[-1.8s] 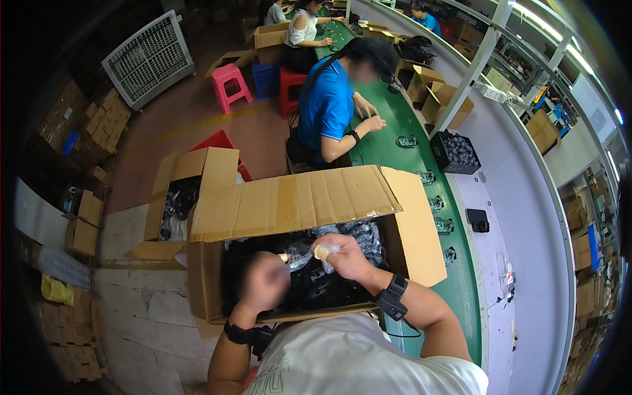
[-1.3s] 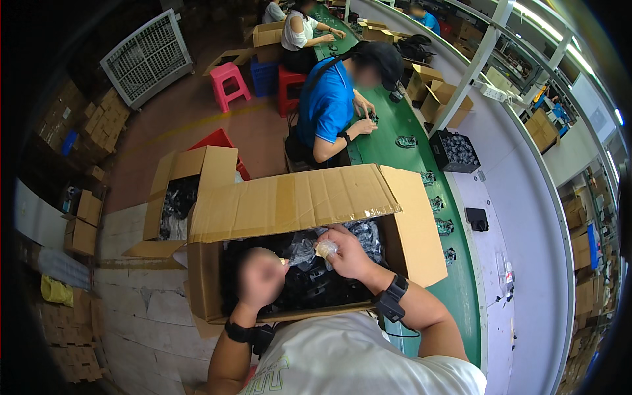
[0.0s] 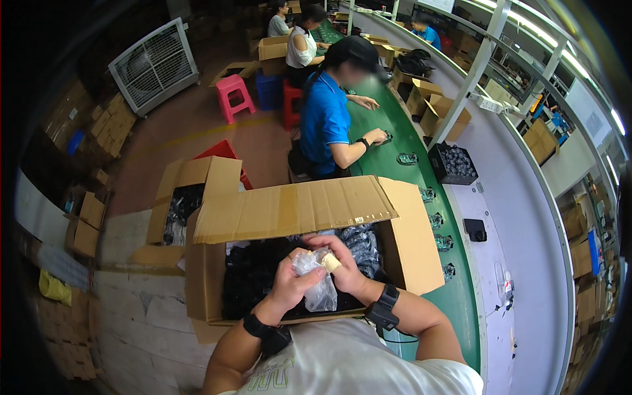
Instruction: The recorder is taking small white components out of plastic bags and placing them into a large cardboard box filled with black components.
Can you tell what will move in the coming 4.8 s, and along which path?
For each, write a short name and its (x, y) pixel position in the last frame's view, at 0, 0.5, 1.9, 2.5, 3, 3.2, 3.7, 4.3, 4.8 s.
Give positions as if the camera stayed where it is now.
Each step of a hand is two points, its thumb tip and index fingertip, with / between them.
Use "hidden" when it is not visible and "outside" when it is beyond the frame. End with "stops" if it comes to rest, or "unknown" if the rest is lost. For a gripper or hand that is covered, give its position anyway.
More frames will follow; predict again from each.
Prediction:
clear plastic bag: hidden hidden (295, 266) (292, 268) (293, 274) (293, 274) (293, 274) (324, 274) (305, 269)
left hand: (323, 270)/(317, 260) (303, 264)/(316, 262) (300, 279)/(298, 258) (290, 277)/(287, 262) (274, 270)/(274, 264) (277, 272)/(276, 269) (278, 272)/(272, 272) (308, 279)/(309, 280) (305, 259)/(304, 251)
right hand: (319, 266)/(316, 244) (303, 281)/(291, 256) (315, 264)/(309, 248) (314, 268)/(311, 260) (315, 265)/(312, 262) (316, 266)/(313, 262) (319, 265)/(315, 261) (330, 250)/(328, 244) (329, 265)/(322, 237)

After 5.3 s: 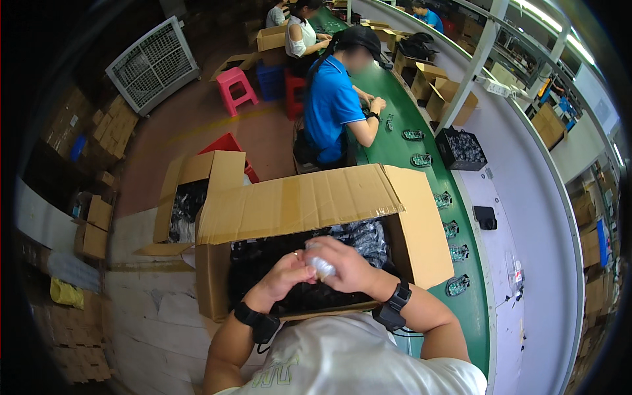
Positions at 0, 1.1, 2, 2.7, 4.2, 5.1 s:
clear plastic bag: hidden (300, 249) (308, 256) (301, 272) (302, 261) hidden
left hand: (311, 265)/(313, 261) (294, 256)/(290, 250) (295, 266)/(300, 250) (280, 261)/(281, 258) (308, 263)/(300, 252) (286, 226)/(284, 216)
right hand: (322, 271)/(310, 253) (315, 270)/(313, 258) (322, 258)/(320, 240) (322, 261)/(319, 256) (320, 269)/(318, 243) (312, 269)/(312, 261)

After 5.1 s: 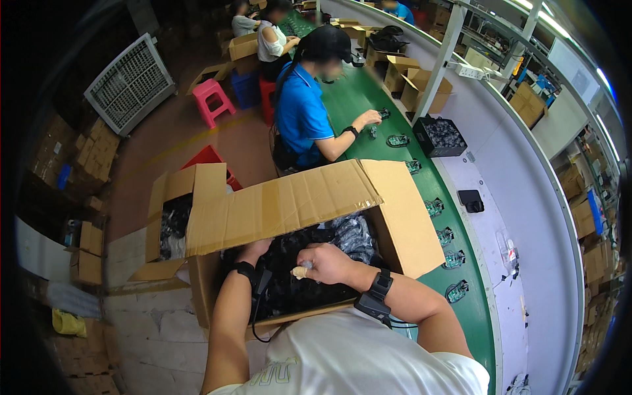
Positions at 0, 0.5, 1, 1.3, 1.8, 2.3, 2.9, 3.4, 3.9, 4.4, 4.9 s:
clear plastic bag: hidden (292, 257) (295, 245) (303, 262) (299, 259) (297, 257) (291, 249) (300, 251) (299, 263) (290, 250) (307, 274)
wad of crumpled plastic bags: (306, 265) (316, 250) (321, 247) (322, 252) (324, 248) (323, 250) (323, 251) (326, 253) (321, 256) (325, 248) (325, 244)
left hand: (275, 231)/(272, 221) (291, 267)/(286, 259) (294, 261)/(283, 254) (297, 266)/(286, 246) (286, 264)/(285, 260) (283, 257)/(277, 255) (281, 263)/(271, 252) (295, 264)/(287, 244) (281, 264)/(278, 260) (275, 255)/(268, 254) (291, 259)/(283, 256)
right hand: (304, 271)/(303, 263) (307, 256)/(305, 242) (308, 253)/(307, 242) (311, 256)/(305, 248) (313, 253)/(309, 247) (316, 252)/(312, 247) (316, 254)/(311, 246) (315, 256)/(309, 250) (318, 257)/(310, 251) (315, 249)/(311, 241) (315, 245)/(314, 237)

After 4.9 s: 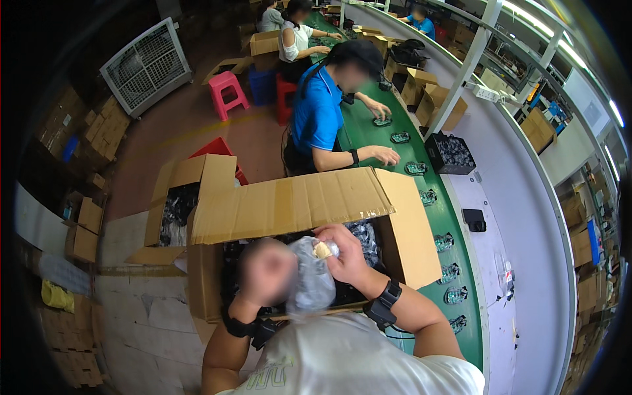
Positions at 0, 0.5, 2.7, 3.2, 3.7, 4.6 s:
clear plastic bag: (310, 276) (334, 262) hidden hidden hidden hidden
clear plastic bag: hidden hidden (292, 269) (293, 262) (295, 273) (345, 270)
wad of crumpled plastic bags: (331, 249) hidden (319, 263) (332, 244) (335, 249) (328, 250)
left hand: (296, 260)/(288, 257) (312, 251)/(303, 245) (296, 267)/(292, 251) (271, 266)/(274, 255) (271, 266)/(271, 264) (337, 265)/(319, 242)
right hand: (321, 248)/(321, 240) (338, 236)/(334, 232) (307, 275)/(303, 251) (317, 251)/(314, 245) (325, 258)/(319, 250) (340, 247)/(325, 234)

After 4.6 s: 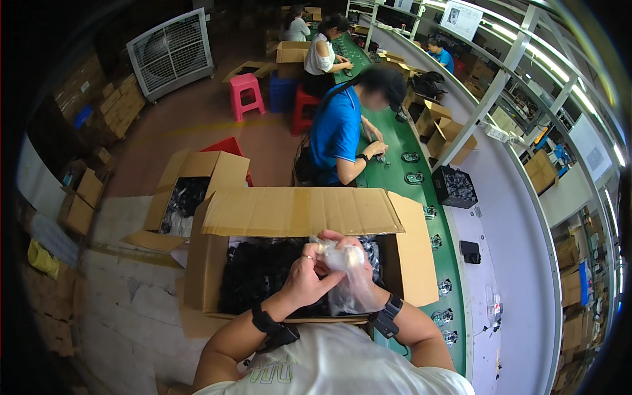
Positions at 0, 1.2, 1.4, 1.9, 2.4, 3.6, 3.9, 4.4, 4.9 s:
clear plastic bag: hidden hidden hidden (299, 268) (294, 271) (305, 270) (308, 268) (333, 269) (312, 270)
wad of crumpled plastic bags: (337, 259) (313, 283) (309, 287) (324, 266) (324, 268) (344, 264) (347, 265) hidden hidden
left hand: (341, 274)/(327, 251) (272, 241)/(259, 223) (258, 242)/(252, 227) (290, 278)/(293, 266) (277, 271)/(279, 264) (282, 263)/(279, 262) (285, 259)/(282, 257) (330, 278)/(327, 269) (318, 280)/(321, 268)
right hand: (349, 257)/(335, 244) (313, 290)/(308, 276) (310, 294)/(309, 283) (317, 274)/(313, 249) (318, 273)/(311, 260) (333, 263)/(329, 252) (333, 256)/(332, 247) (343, 248)/(336, 247) (317, 279)/(315, 253)

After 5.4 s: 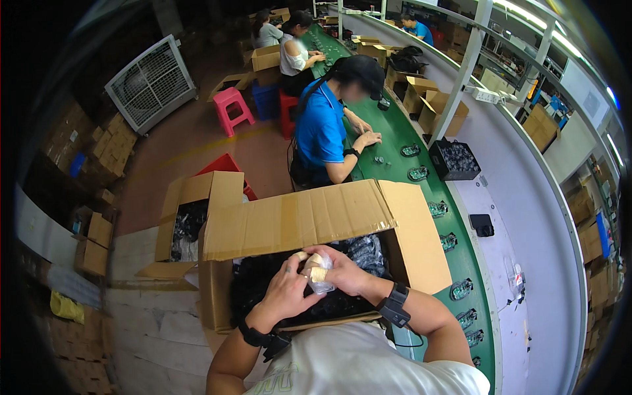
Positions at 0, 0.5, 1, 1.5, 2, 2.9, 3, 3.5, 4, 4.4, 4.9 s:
clear plastic bag: hidden hidden (286, 251) (291, 271) (289, 286) (304, 281) (298, 281) (306, 278) (304, 282) (297, 274) (327, 287)
left hand: (320, 292)/(313, 265) (272, 233)/(267, 222) (293, 254)/(290, 241) (282, 274)/(278, 270) (280, 281)/(271, 278) (307, 296)/(292, 263) (306, 295)/(294, 265) (288, 291)/(292, 272) (290, 274)/(292, 268) (272, 266)/(272, 263) (281, 287)/(285, 268)
right hand: (311, 273)/(303, 252) (321, 288)/(315, 291) (311, 280)/(320, 275) (312, 281)/(311, 276) (314, 293)/(312, 290) (318, 280)/(320, 272) (318, 281)/(319, 273) (321, 273)/(320, 269) (320, 276)/(318, 271) (324, 265)/(321, 259) (333, 252)/(333, 243)

